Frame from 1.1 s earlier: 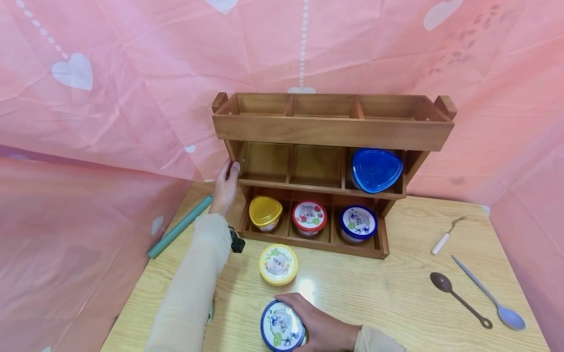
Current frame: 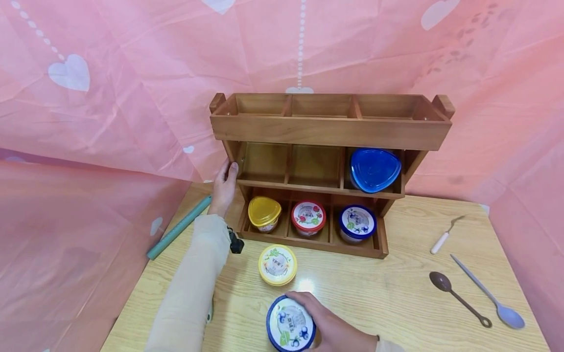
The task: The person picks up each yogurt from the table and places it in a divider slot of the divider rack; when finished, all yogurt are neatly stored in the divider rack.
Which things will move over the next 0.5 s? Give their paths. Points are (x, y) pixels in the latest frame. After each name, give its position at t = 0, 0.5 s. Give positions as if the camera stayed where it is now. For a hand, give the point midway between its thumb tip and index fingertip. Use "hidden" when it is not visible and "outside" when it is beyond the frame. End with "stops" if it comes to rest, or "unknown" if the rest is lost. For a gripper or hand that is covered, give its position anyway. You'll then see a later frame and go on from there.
round yogurt cup with blue-rimmed lid: (291, 324) (311, 259)
right hand: (299, 319) (321, 259)

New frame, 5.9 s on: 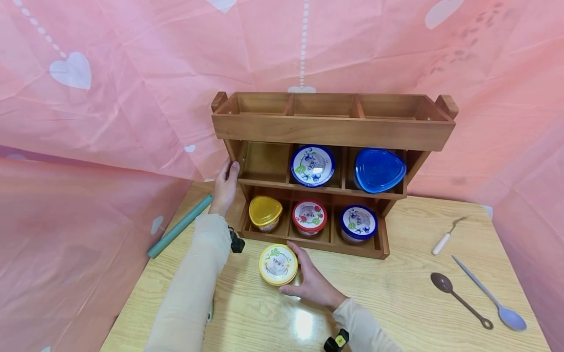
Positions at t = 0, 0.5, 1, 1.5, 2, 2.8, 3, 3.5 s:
round yogurt cup with yellow-rimmed lid: (279, 264) (277, 264) (278, 265) (281, 264) (273, 249) (259, 196) (258, 187) (252, 169)
right hand: (292, 264) (289, 264) (289, 264) (293, 264) (286, 248) (272, 195) (271, 186) (265, 168)

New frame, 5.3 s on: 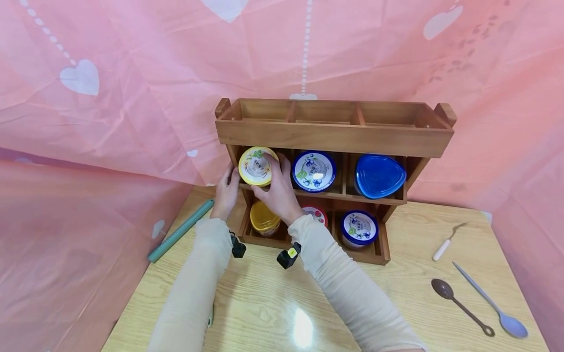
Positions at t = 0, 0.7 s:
right hand: (268, 170) (287, 211)

